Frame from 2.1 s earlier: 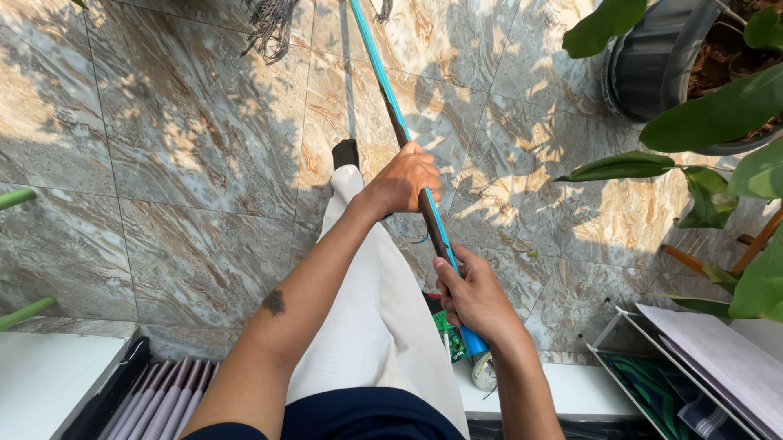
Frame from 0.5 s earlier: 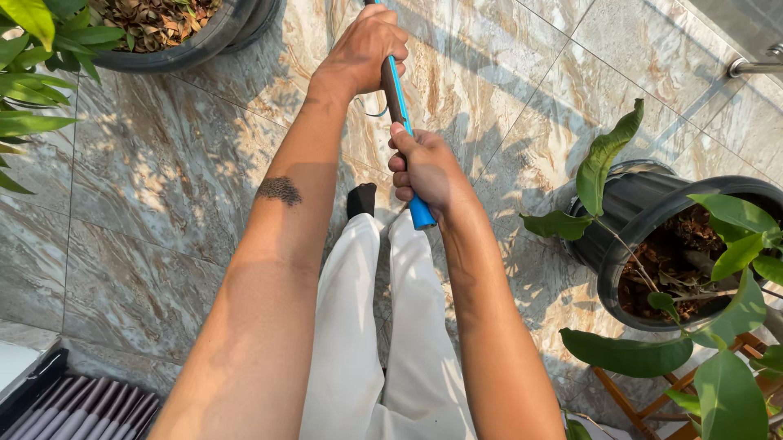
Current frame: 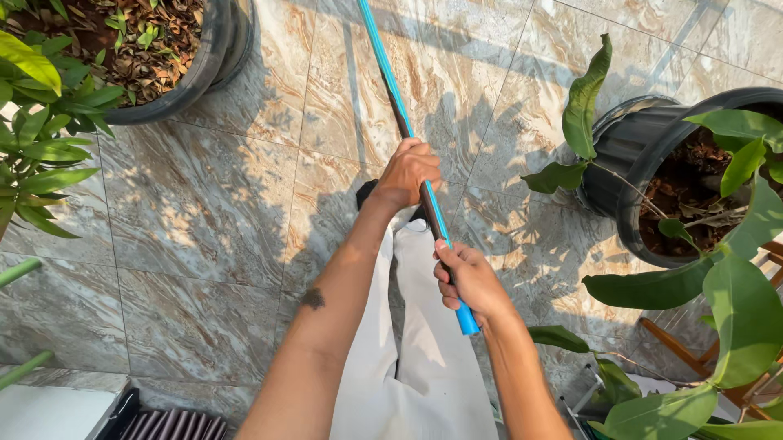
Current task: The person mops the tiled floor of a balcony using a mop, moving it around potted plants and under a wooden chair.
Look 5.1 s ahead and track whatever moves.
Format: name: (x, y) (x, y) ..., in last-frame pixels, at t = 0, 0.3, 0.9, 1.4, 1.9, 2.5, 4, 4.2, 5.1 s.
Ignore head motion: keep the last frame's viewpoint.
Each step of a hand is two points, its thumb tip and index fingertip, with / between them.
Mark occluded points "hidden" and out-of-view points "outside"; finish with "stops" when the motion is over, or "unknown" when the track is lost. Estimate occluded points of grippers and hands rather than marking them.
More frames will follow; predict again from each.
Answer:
string mop with blue handle: (403, 122) (412, 141) (435, 200) (419, 236) (384, 240) (331, 243) (439, 217) (481, 224) (551, 147)
left hand: (435, 185)/(420, 187) (432, 199)/(425, 202) (441, 233)/(427, 232) (417, 279)/(403, 273) (393, 291)/(380, 287) (342, 302)/(328, 299) (426, 246)/(413, 234) (463, 254)/(453, 242) (503, 218)/(497, 199)
right hand: (440, 244)/(439, 262) (439, 260)/(435, 275) (428, 305)/(425, 312) (399, 326)/(389, 339) (374, 344)/(363, 362) (310, 360)/(306, 379) (384, 383)/(382, 387) (440, 404)/(432, 408) (512, 304)/(484, 312)

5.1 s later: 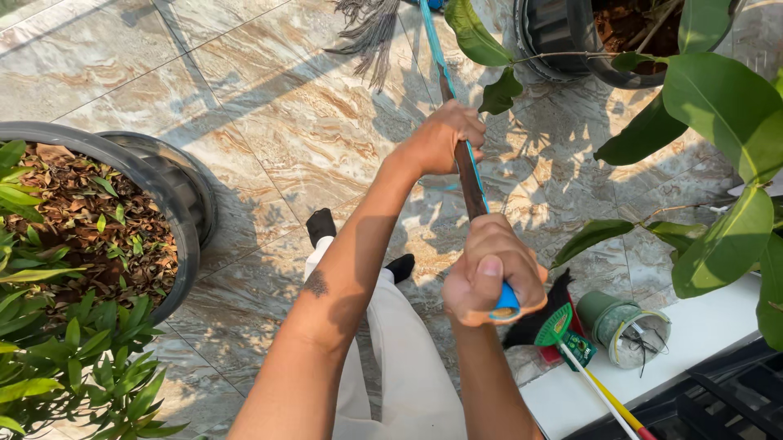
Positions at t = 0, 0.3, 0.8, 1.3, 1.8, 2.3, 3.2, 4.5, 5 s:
string mop with blue handle: (448, 90) (459, 13) (483, 24) outside (431, 11) (455, 149) (516, 215) outside (420, 393)
left hand: (475, 163)/(457, 153) (456, 51)/(459, 22) (501, 49)/(488, 40) (494, 52)/(478, 49) (483, 96)/(460, 75) (474, 245)/(458, 218) (534, 256)/(523, 242) unknown
right hand: (486, 255)/(480, 272) (437, 44)/(437, 76) (470, 48)/(466, 70) (450, 77)/(457, 85) (458, 135)/(461, 146) (459, 301)/(463, 304) (525, 320)/(522, 319) outside outside

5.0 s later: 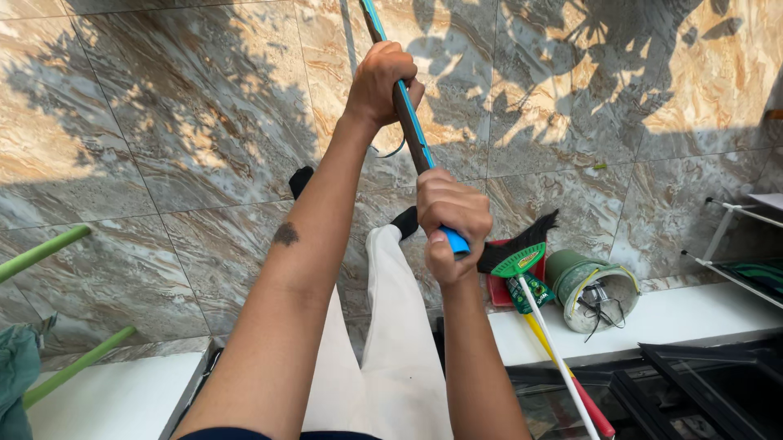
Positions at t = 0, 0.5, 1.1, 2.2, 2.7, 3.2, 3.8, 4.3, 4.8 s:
string mop with blue handle: (377, 33) (350, 58) outside (648, 6) (510, 47) (467, 2) outside (717, 27) (478, 69)
left hand: (417, 88)/(400, 94) (400, 103)/(387, 114) (402, 6)/(386, 14) (626, 81)/(613, 74) (508, 96)/(495, 98) (488, 68)/(480, 65) (533, 70)/(520, 60) (696, 98)/(680, 89) (514, 105)/(502, 107)
right hand: (424, 245)/(442, 244) (437, 262)/(450, 263) (457, 91)/(472, 114) (683, 197)/(685, 193) (660, 245)/(654, 232) (710, 147)/(675, 160) (778, 172)/(760, 171) outside (739, 224)/(717, 226)

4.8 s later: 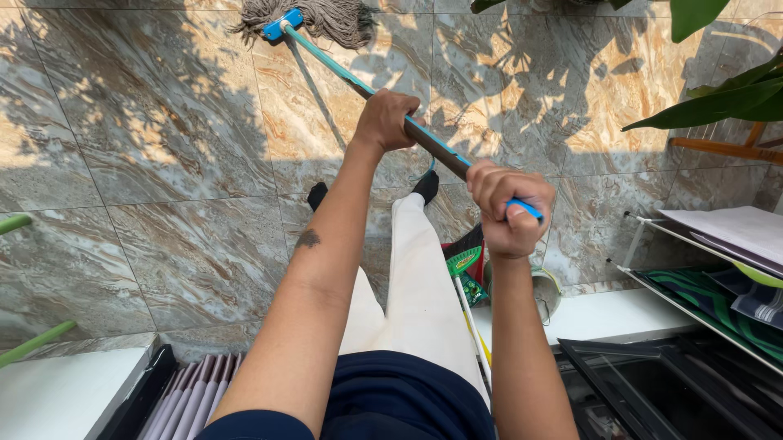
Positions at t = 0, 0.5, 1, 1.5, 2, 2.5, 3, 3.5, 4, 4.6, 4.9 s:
string mop with blue handle: (361, 88) (310, 87) (559, 122) (450, 160) (214, 220) (456, 164) (494, 197) (446, 179) (444, 177) (426, 149) (460, 151)
left hand: (418, 120)/(407, 121) (373, 109)/(355, 109) (570, 159)/(556, 148) (493, 178)/(481, 172) (291, 204)/(274, 208) (495, 181)/(480, 177) (543, 193)/(527, 197) (484, 203)/(476, 199) (493, 207)/(481, 203) (474, 183)/(460, 177) (506, 187)/(494, 180)
right hand: (505, 212)/(505, 215) (433, 216)/(438, 215) (636, 269)/(632, 267) (631, 308)/(595, 305) (315, 317)/(330, 315) (539, 340)/(540, 322) outside/(737, 346) (505, 257)/(490, 224) (518, 252)/(502, 225) (487, 218)/(476, 190) (518, 221)/(508, 193)

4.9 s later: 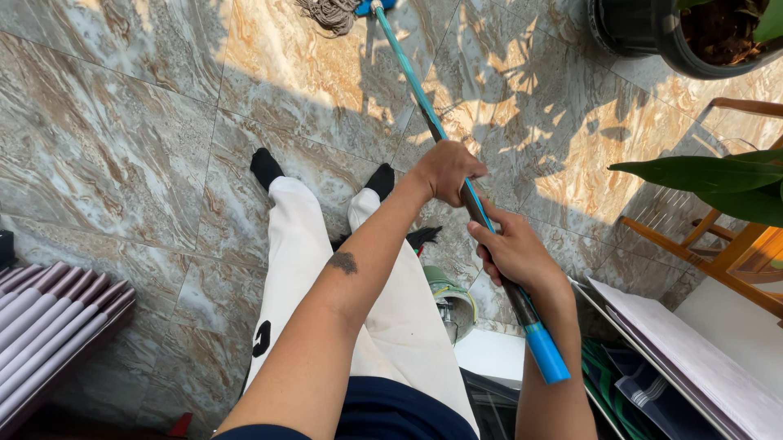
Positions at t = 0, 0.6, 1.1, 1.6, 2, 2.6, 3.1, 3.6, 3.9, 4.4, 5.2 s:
string mop with blue handle: (436, 128) (503, 144) (385, 120) (133, 190) outside (202, 224) (182, 244) (180, 207) (323, 163) (367, 76) (316, 202)
left hand: (468, 192)/(458, 179) (505, 210)/(505, 198) (434, 177)/(417, 168) (224, 187)/(208, 194) (83, 207)/(64, 214) (260, 203)/(252, 210) (236, 213)/(228, 223) (250, 190)/(240, 198) (391, 167)/(379, 171) (439, 104)/(428, 101) (387, 191)/(375, 193)
right hand: (467, 228)/(468, 195) (509, 236)/(511, 213) (420, 217)/(419, 194) (191, 246)/(187, 221) (38, 250)/(33, 229) (246, 254)/(242, 222) (223, 256)/(227, 236) (238, 225)/(245, 210) (385, 206)/(385, 192) (439, 133)/(424, 103) (372, 245)/(354, 210)

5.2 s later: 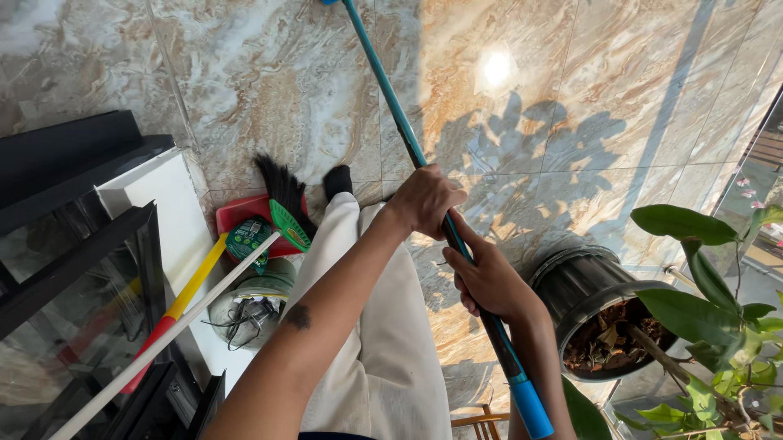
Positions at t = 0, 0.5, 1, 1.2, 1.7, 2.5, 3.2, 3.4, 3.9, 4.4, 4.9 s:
string mop with blue handle: (416, 155) (297, 116) (264, 143) (337, 201) (413, 220) (487, 326) (442, 294) (363, 265) (289, 292) (352, 266) (469, 278)
left hand: (450, 216)/(443, 206) (366, 177)/(346, 165) (342, 181)/(322, 175) (393, 245)/(380, 238) (434, 260)/(432, 253) (479, 374)/(479, 368) (451, 344)/(447, 332) (403, 312)/(389, 300) (348, 320)/(330, 314) (399, 305)/(389, 298) (476, 315)/(475, 310)
right hand: (444, 248)/(448, 206) (335, 214)/(339, 167) (318, 223)/(312, 182) (379, 290)/(377, 248) (439, 306)/(438, 271) (491, 413)/(492, 382) (446, 377)/(450, 343) (389, 346)/(391, 311) (323, 366)/(325, 325) (396, 343)/(388, 314) (489, 361)/(485, 333)

